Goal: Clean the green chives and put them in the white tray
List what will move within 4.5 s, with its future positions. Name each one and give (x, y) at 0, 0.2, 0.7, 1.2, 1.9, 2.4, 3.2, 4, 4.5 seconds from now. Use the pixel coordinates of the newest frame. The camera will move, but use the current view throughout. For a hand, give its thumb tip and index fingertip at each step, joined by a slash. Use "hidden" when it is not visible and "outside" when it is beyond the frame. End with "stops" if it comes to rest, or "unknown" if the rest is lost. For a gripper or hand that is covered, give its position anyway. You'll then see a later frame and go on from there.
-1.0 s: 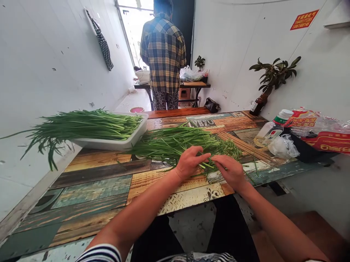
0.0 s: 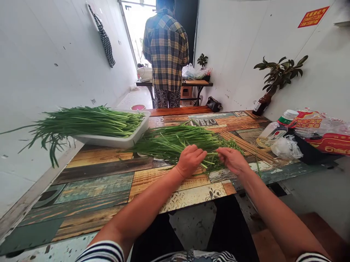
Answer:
left hand: (204, 155)/(205, 154) (204, 154)/(205, 152) (202, 152)/(203, 152) (201, 151)/(206, 144) (200, 154)/(201, 154) (199, 153)/(204, 151) (202, 158)/(205, 156) (201, 156)/(206, 152) (198, 155)/(205, 150)
right hand: (220, 147)/(218, 152) (220, 146)/(226, 152) (220, 139)/(222, 140) (219, 147)/(217, 148) (225, 143)/(225, 147) (216, 140)/(216, 140) (221, 139)/(219, 140) (212, 153)/(209, 153) (227, 144)/(226, 146)

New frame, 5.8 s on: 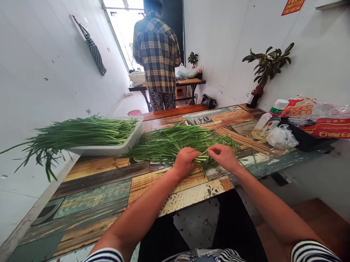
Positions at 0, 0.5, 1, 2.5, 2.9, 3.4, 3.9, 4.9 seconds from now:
left hand: (195, 157)/(201, 155) (197, 156)/(200, 155) (198, 158)/(201, 156) (201, 158)/(202, 156) (199, 159)/(203, 157) (199, 159)/(203, 157) (202, 161)/(202, 158) (203, 162)/(203, 160)
right hand: (209, 151)/(207, 153) (208, 154)/(207, 155) (214, 152)/(211, 153) (209, 153)/(209, 152) (207, 153)/(208, 153) (210, 153)/(211, 154) (207, 156)/(206, 158) (213, 150)/(217, 159)

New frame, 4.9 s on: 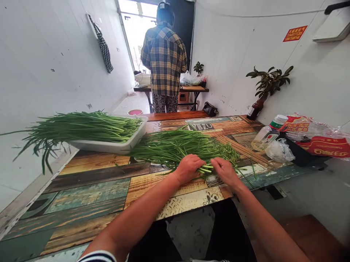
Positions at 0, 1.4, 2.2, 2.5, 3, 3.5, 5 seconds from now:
right hand: (215, 156)/(218, 166) (222, 154)/(219, 155) (222, 151)/(218, 154) (212, 159)/(216, 168) (218, 152)/(216, 153) (213, 160)/(208, 158) (214, 163)/(214, 164)

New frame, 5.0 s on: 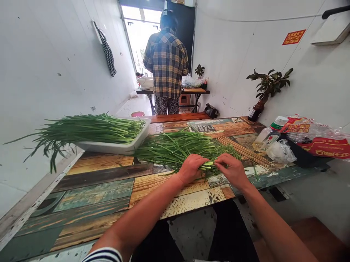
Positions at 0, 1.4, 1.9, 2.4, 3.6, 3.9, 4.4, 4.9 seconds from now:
bunch of green chives: (177, 156) (176, 153) (168, 152) (160, 150) (163, 154) stops
left hand: (204, 168)/(209, 162) (199, 159)/(204, 152) unknown

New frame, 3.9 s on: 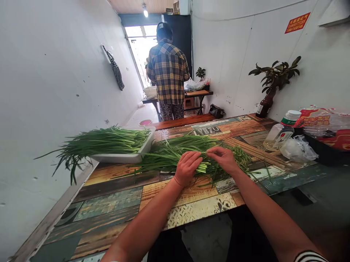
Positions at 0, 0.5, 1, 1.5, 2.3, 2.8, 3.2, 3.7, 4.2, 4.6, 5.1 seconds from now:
left hand: (196, 164)/(204, 159) (196, 161)/(201, 156) (192, 163)/(200, 155) (193, 161)/(199, 153) (192, 162)/(197, 157) (196, 161)/(199, 155) (200, 159)/(202, 157) (198, 165)/(204, 160) stops
right hand: (207, 154)/(207, 153) (208, 156)/(206, 156) (218, 140)/(216, 141) (219, 146)/(216, 145) (217, 141)/(216, 143) (208, 147)/(208, 151) (205, 155)/(205, 156) (225, 151)/(225, 148) (213, 155)/(208, 157) (224, 148)/(231, 154) (217, 159)/(215, 162)

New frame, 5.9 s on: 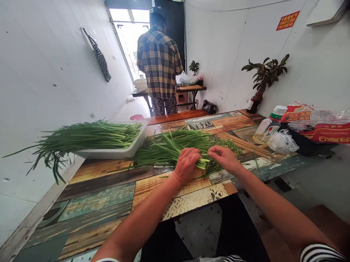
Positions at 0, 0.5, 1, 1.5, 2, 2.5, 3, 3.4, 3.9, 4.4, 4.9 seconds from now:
right hand: (208, 153)/(209, 155) (220, 144)/(223, 147) (209, 152)/(209, 156) (211, 154)/(209, 156) (210, 153)/(207, 157) (212, 153)/(210, 154) (213, 153)/(212, 155) (210, 157)/(209, 155) (216, 152)/(218, 156) (212, 154)/(213, 159) (212, 155)/(211, 156)

